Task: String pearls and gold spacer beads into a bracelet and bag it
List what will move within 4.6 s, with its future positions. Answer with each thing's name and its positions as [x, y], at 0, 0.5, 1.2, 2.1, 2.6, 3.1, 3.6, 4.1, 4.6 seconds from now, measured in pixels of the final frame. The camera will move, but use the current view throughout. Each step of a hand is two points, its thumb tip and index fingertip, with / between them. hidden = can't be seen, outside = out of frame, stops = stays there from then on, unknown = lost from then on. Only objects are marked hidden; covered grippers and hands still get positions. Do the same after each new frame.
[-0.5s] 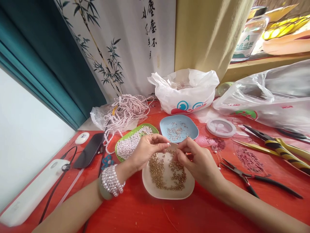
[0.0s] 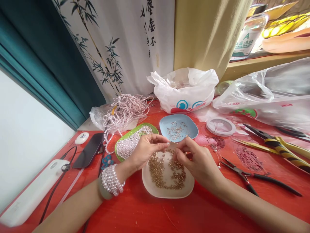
beading thread with needle and strung beads: [219, 164] [219, 165] [217, 162] [221, 166] [222, 166] [222, 166] [220, 165] [216, 154] [217, 158]
left hand: [170, 146]/[168, 142] [173, 150]/[172, 144] [162, 156]/[167, 160] [171, 148]/[170, 146] [170, 147]/[169, 146] [170, 147]/[169, 146] [171, 145]/[169, 144] [161, 138]/[161, 139] [149, 139]/[152, 139]
right hand: [178, 150]/[179, 154] [175, 150]/[175, 153] [178, 144]/[177, 145] [174, 152]/[177, 155] [176, 154]/[179, 157] [177, 154]/[179, 158] [173, 148]/[173, 152] [173, 149]/[173, 154] [175, 143]/[176, 149]

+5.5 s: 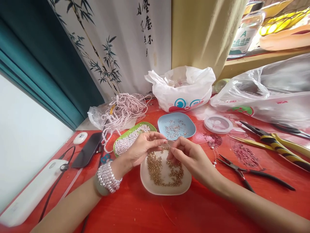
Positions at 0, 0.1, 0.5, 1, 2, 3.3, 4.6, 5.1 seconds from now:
beading thread with needle and strung beads: [215, 162] [215, 162] [215, 162] [216, 163] [216, 163] [214, 159] [208, 159] [217, 144]
left hand: [166, 142]/[165, 139] [167, 143]/[166, 140] [168, 146]/[167, 143] [168, 145]/[167, 143] [168, 145]/[167, 141] [168, 144]/[171, 145] [156, 153]/[156, 159] [160, 150]/[162, 152]
right hand: [172, 150]/[174, 154] [172, 150]/[174, 155] [173, 151]/[174, 156] [173, 151]/[174, 156] [173, 151]/[175, 155] [171, 146]/[168, 145] [185, 127]/[183, 125] [208, 106]/[205, 108]

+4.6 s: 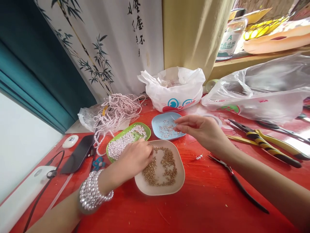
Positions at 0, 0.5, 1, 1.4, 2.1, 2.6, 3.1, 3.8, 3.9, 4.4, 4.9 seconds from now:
beading thread with needle and strung beads: [199, 157] [207, 141] [206, 142] [202, 140] [200, 138] [200, 138] [198, 138] [196, 139] [196, 140] [197, 139] [199, 139]
left hand: [150, 153]/[150, 159] [154, 150]/[156, 152] [164, 150]/[163, 150] [161, 140]/[160, 140] [160, 139]/[159, 139] [161, 140]/[160, 139] [160, 139]/[156, 133] [139, 132]/[143, 133] [139, 132]/[142, 133] [157, 136]/[155, 134] [157, 136]/[156, 134]
right hand: [177, 126]/[176, 124] [197, 105]/[195, 107] [192, 109]/[190, 111] [164, 144]/[163, 149] [165, 148]/[168, 154] [165, 147]/[168, 154] [164, 143]/[165, 151] [165, 140]/[166, 147] [165, 141]/[165, 147] [163, 144]/[161, 145] [165, 143]/[165, 150]

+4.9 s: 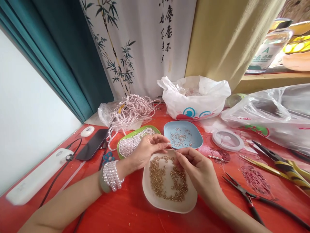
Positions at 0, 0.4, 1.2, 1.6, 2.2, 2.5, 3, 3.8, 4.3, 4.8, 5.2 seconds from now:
beading thread with needle and strung beads: [216, 158] [215, 157] [216, 157] hidden hidden hidden hidden [223, 161] [217, 159] stops
left hand: [170, 145]/[169, 142] [170, 145]/[168, 142] [171, 146]/[172, 149] [170, 149]/[172, 150] [165, 162]/[165, 167] [162, 163]/[165, 167] [165, 163]/[164, 168] [175, 151]/[171, 151] [172, 147]/[171, 149] [173, 148]/[171, 150] [170, 144]/[172, 144]
right hand: [177, 153]/[176, 160] [177, 153]/[177, 161] [181, 150]/[177, 149] [179, 150]/[174, 153] [185, 142]/[181, 144] [188, 139]/[185, 142] [202, 128]/[197, 130] [174, 155]/[174, 162] [173, 157]/[175, 166] [173, 154]/[173, 163] [173, 153]/[173, 161]

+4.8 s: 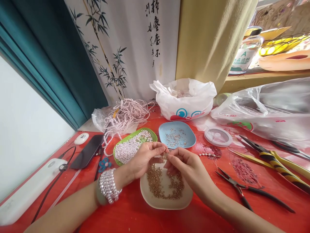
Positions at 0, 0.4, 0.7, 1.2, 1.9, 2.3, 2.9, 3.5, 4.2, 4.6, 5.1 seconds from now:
beading thread with needle and strung beads: [207, 155] [206, 154] [203, 154] [202, 154] [205, 154] [205, 153] [205, 153] [203, 153] [200, 153] stops
pale pink pearl: hidden hidden hidden hidden [165, 149] [165, 150] [166, 152] [167, 155] stops
left hand: [167, 148]/[166, 150] [164, 144]/[167, 144] [143, 133]/[144, 133] [142, 138]/[143, 139] [164, 148]/[164, 148] [165, 148]/[165, 148] [167, 154]/[166, 151] [169, 155]/[166, 154] [168, 157]/[167, 157] stops

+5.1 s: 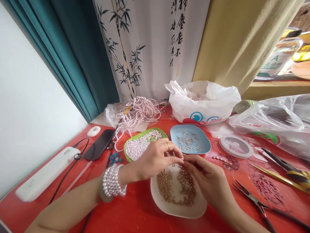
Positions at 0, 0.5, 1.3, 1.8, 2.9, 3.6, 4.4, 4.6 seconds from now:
left hand: [185, 161]/[183, 161] [183, 159]/[183, 159] [176, 154]/[177, 157] [164, 162]/[162, 167] [181, 158]/[180, 157] [165, 141]/[166, 140] [158, 140]/[158, 141] [158, 144]/[157, 144]
right hand: [184, 161]/[180, 164] [183, 161]/[179, 160] [188, 159]/[184, 163] [187, 160]/[185, 165] [183, 166]/[185, 175] [183, 161]/[183, 169] stops

